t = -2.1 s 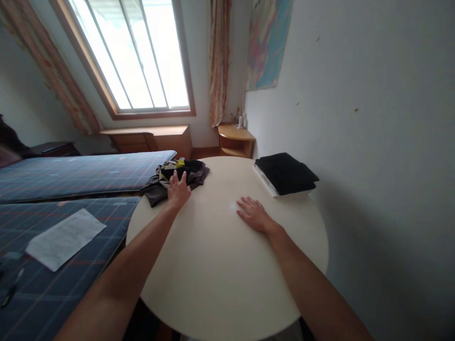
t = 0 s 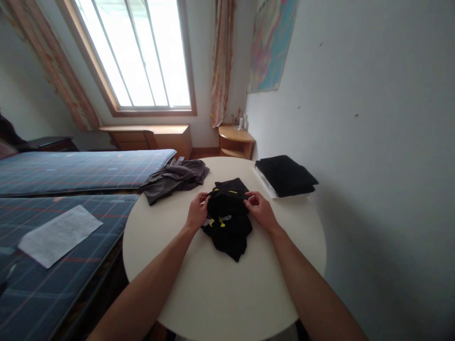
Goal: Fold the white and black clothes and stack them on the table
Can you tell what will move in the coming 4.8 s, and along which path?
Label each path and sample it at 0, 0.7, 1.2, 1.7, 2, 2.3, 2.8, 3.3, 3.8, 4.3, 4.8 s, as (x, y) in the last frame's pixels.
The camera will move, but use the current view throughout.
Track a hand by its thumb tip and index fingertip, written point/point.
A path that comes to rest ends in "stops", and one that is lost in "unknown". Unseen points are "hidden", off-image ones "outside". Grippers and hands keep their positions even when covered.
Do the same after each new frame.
black T-shirt with white lettering: (229, 216) (232, 215) (228, 221) (227, 222) (228, 225) (220, 241) (217, 243) (222, 236) (222, 237) (221, 221) (222, 221)
left hand: (212, 196)/(212, 197) (221, 207)/(220, 194) (212, 197)/(213, 197) (216, 199)/(217, 195) (223, 224)/(225, 199) (215, 201)/(214, 194) (216, 217)/(210, 197) (199, 191)/(196, 189) (214, 215)/(213, 210) (196, 193)/(189, 184) (193, 202)/(196, 193)
right hand: (245, 200)/(246, 195) (253, 193)/(251, 192) (255, 191)/(254, 191) (245, 206)/(245, 189) (247, 207)/(244, 203) (259, 191)/(257, 190) (241, 217)/(241, 191) (257, 196)/(263, 182) (251, 210)/(246, 202) (257, 197)/(261, 185) (249, 212)/(248, 211)

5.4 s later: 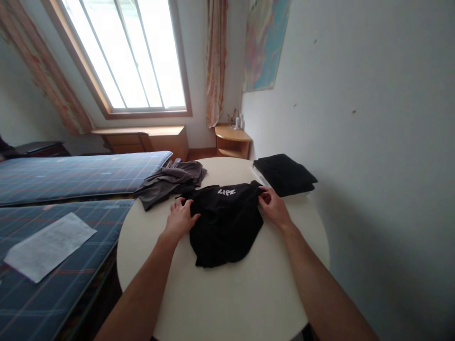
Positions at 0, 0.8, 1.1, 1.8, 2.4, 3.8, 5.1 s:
black T-shirt with white lettering: (224, 223) (220, 219) (224, 212) (225, 206) (224, 208) (224, 199) (229, 201)
left hand: (197, 212)/(192, 202) (177, 195)/(180, 193) (176, 195)/(176, 185) (172, 192)/(166, 183) (188, 206)/(178, 195) (190, 204)/(182, 182) (196, 200)/(189, 192)
right hand: (259, 195)/(259, 187) (258, 194)/(256, 194) (273, 190)/(272, 188) (280, 185)/(280, 184) (270, 193)/(269, 197) (272, 192)/(268, 189) (279, 188)/(281, 188)

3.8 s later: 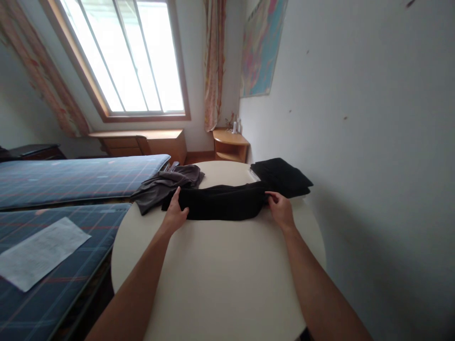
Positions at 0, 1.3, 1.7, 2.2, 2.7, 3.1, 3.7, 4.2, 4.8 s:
left hand: (187, 208)/(180, 186) (193, 204)/(187, 195) (198, 212)/(196, 203) (197, 212)/(199, 203) (209, 216)/(212, 208) (211, 218)/(216, 209) (215, 215)/(218, 214) (217, 217)/(218, 216) (183, 191)/(182, 192)
right hand: (268, 195)/(264, 192) (276, 191)/(277, 192) (223, 219)/(220, 214) (222, 221)/(215, 209) (220, 214)/(219, 211) (219, 217)/(221, 217) (219, 222)/(224, 213) (222, 217)/(222, 212) (230, 216)/(224, 209)

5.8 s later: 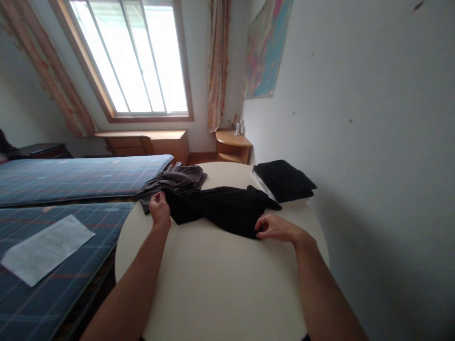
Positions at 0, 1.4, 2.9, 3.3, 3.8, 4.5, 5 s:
black T-shirt with white lettering: (224, 207) (224, 203) (226, 211) (230, 227) (230, 238) (231, 234) (231, 234)
left hand: (162, 191)/(163, 193) (168, 189)/(168, 189) (193, 221)/(194, 224) (189, 255)/(193, 262) (195, 274)/(195, 274) (215, 285)/(217, 280) (213, 282)/(215, 286)
right hand: (258, 236)/(257, 232) (286, 190)/(284, 188) (289, 204)/(290, 205) (304, 244)/(299, 247) (288, 259)/(281, 256) (252, 274)/(250, 267) (258, 274)/(256, 276)

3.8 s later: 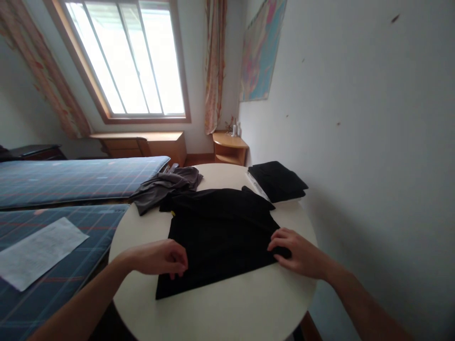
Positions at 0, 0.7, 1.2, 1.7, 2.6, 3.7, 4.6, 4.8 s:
black T-shirt with white lettering: (222, 237) (223, 233) (223, 234) (223, 233) (224, 239) (221, 247) (221, 240) (221, 242)
left hand: (187, 271)/(187, 272) (207, 282)/(209, 277) (205, 279)/(206, 283) (205, 273)/(208, 276) (207, 289)/(224, 258) (195, 193)/(199, 189) (178, 175)/(179, 173) (176, 183)/(177, 180)
right hand: (277, 256)/(270, 253) (243, 271)/(241, 264) (248, 270)/(246, 273) (246, 266)/(243, 268) (246, 279)/(240, 275) (240, 187)/(239, 184) (251, 177)/(250, 174) (247, 181)/(247, 182)

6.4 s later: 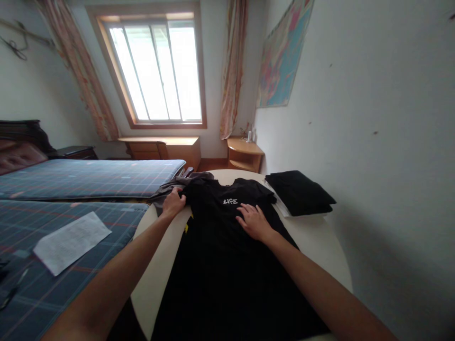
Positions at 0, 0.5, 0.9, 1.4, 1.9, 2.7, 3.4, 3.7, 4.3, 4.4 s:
left hand: (184, 195)/(182, 191) (186, 187)/(185, 180) (183, 194)/(186, 186) (186, 198)/(187, 196) (197, 219)/(193, 220) (189, 214)/(185, 213) (190, 223)/(184, 217) (186, 224)/(182, 218) (183, 228)/(182, 214) (182, 225)/(181, 212)
right hand: (238, 217)/(236, 209) (211, 267)/(205, 244) (201, 256)/(199, 241) (197, 247)/(195, 234) (276, 215)/(275, 217) (279, 218)/(279, 216) (288, 232)/(295, 241) (289, 235)/(291, 239) (300, 240)/(294, 227) (300, 240)/(293, 228)

